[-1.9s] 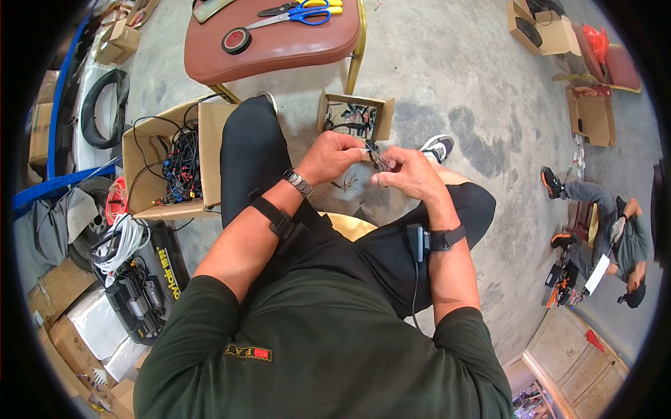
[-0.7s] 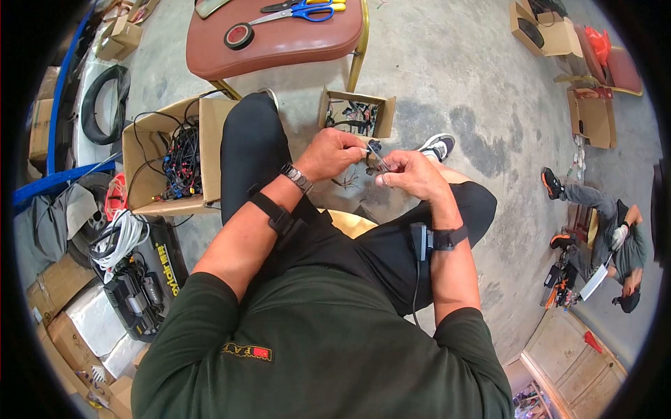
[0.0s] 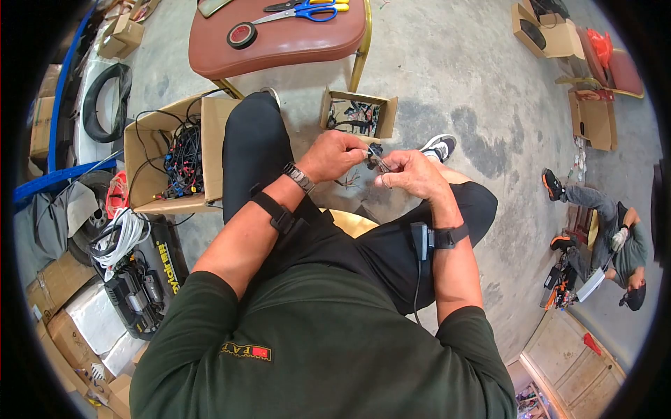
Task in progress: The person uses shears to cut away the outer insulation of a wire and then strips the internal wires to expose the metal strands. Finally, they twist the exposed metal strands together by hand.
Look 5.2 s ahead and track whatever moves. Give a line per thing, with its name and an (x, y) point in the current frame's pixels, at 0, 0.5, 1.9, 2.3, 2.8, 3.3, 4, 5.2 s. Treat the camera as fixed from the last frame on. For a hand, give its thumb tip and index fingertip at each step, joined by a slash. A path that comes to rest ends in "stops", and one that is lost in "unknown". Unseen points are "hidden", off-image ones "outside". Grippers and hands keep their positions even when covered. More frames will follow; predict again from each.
small silver metal shears: (380, 161) (379, 162) (379, 162) (390, 153) (383, 144) (381, 142) (370, 143) (376, 150)
black cable with connectors: (371, 155) (372, 155) (372, 158) (368, 153) (372, 140) (376, 146) (367, 152) (361, 154)
left hand: (361, 155)/(363, 151) (363, 157)/(365, 153) (362, 157)/(364, 151) (360, 148)/(362, 144) (360, 139)/(362, 143) (358, 131)/(360, 128) (360, 134)/(362, 138) (363, 139)/(368, 134)
right hand: (378, 183)/(384, 176) (375, 180)/(382, 176) (377, 182)/(385, 179) (381, 165)/(388, 161) (376, 157)/(376, 136) (377, 157)/(373, 142) (361, 159)/(360, 146) (368, 166)/(376, 139)

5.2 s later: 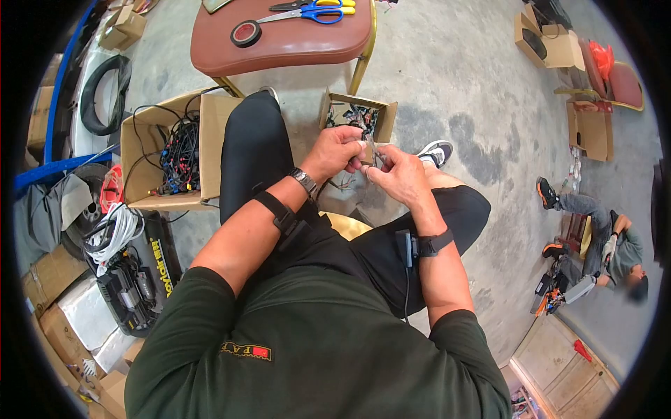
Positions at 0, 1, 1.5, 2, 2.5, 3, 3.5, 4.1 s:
black cable with connectors: (361, 159) (364, 139) (350, 127) (348, 125) (345, 127) (343, 127) (352, 130) (353, 132)
left hand: (363, 144)/(368, 140) (366, 143)/(366, 137) (365, 147)/(361, 144) (365, 153)/(366, 151) (363, 156)/(365, 155) (362, 158)/(366, 155) (361, 149)/(365, 147) (364, 151)/(365, 149)
right hand: (367, 171)/(376, 145) (371, 167)/(387, 160) (369, 169)/(385, 166) (366, 167)/(374, 165) (375, 171)/(385, 159) (377, 170)/(386, 157) (371, 174)/(387, 168) (368, 173)/(386, 172)

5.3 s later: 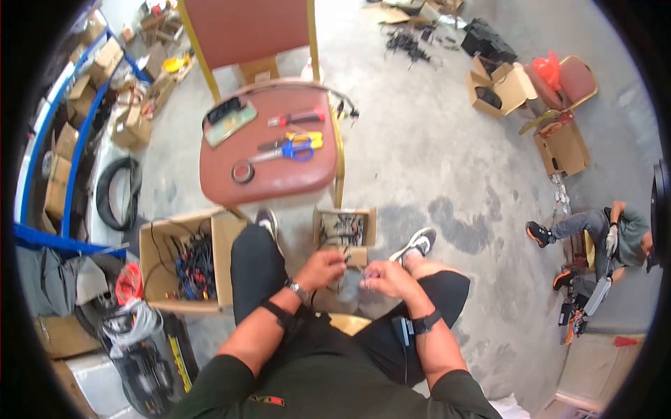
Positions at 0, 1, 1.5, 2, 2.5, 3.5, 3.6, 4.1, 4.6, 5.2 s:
small silver metal shears: (364, 275) (356, 272) (362, 276) (360, 271) (364, 270) (357, 259) (360, 253) (360, 257) (354, 261) (353, 265)
left hand: (345, 266)/(348, 263) (350, 264)/(347, 275) (351, 271)/(343, 273) (347, 262)/(350, 267) (339, 252)/(339, 260) (337, 254)/(340, 257) (338, 254)/(340, 257) (344, 259)/(347, 258) (337, 254)/(340, 257) (347, 256)/(349, 254)
right hand: (362, 285)/(366, 280) (347, 281)/(364, 276) (360, 285)/(369, 277) (357, 279)/(362, 279) (358, 278)/(363, 275) (351, 269)/(355, 259) (353, 266)/(357, 253) (351, 265)/(352, 265) (347, 273)/(357, 267) (350, 276)/(357, 267)

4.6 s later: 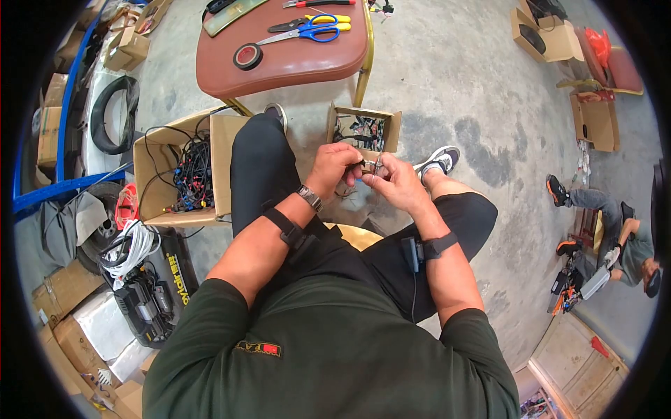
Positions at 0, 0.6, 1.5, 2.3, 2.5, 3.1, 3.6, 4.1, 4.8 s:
small silver metal shears: (376, 166) (375, 171) (389, 181) (394, 169) (394, 170) (393, 168) (404, 159) (434, 180) (453, 198)
black cable with connectors: (362, 164) (367, 168) (367, 159) (368, 154) (368, 153) (369, 151) (377, 151) (398, 189) (411, 214)
left hand: (357, 155)/(361, 159) (370, 158)/(372, 157) (351, 133)/(353, 138) (357, 128)/(360, 133) (357, 129)/(362, 129) (361, 127)/(363, 126) (374, 155)/(381, 139) (388, 195)/(409, 178) (392, 225)/(405, 219)
right hand: (367, 179)/(380, 173) (369, 183)/(379, 173) (377, 197)/(387, 175) (386, 178)/(394, 166) (386, 178)/(395, 166) (385, 178)/(394, 167) (393, 170)/(397, 155) (419, 192)/(418, 169) (425, 212)/(432, 188)

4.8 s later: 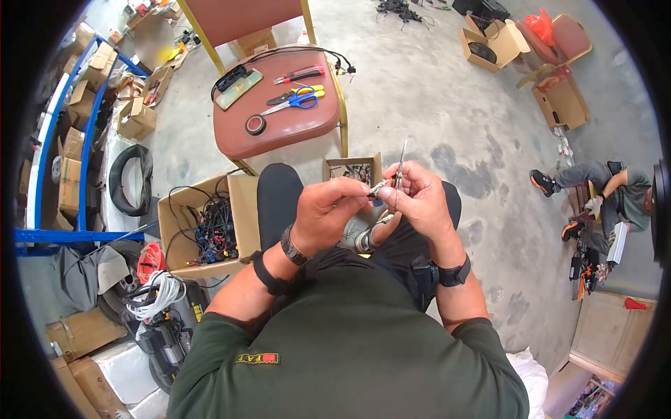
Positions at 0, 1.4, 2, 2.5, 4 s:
small silver metal shears: (398, 178) (361, 230) (361, 227) (360, 230) (367, 238)
black cable with connectors: (373, 193) (333, 208) stops
left hand: (362, 200)/(368, 193) (337, 221)/(345, 221) (341, 224)/(346, 223) (342, 233)/(348, 230) (341, 239)/(341, 238)
right hand: (383, 191)/(385, 177) (361, 253)/(370, 234) (365, 247)/(373, 228) (371, 248)/(372, 227) (379, 254)/(376, 238)

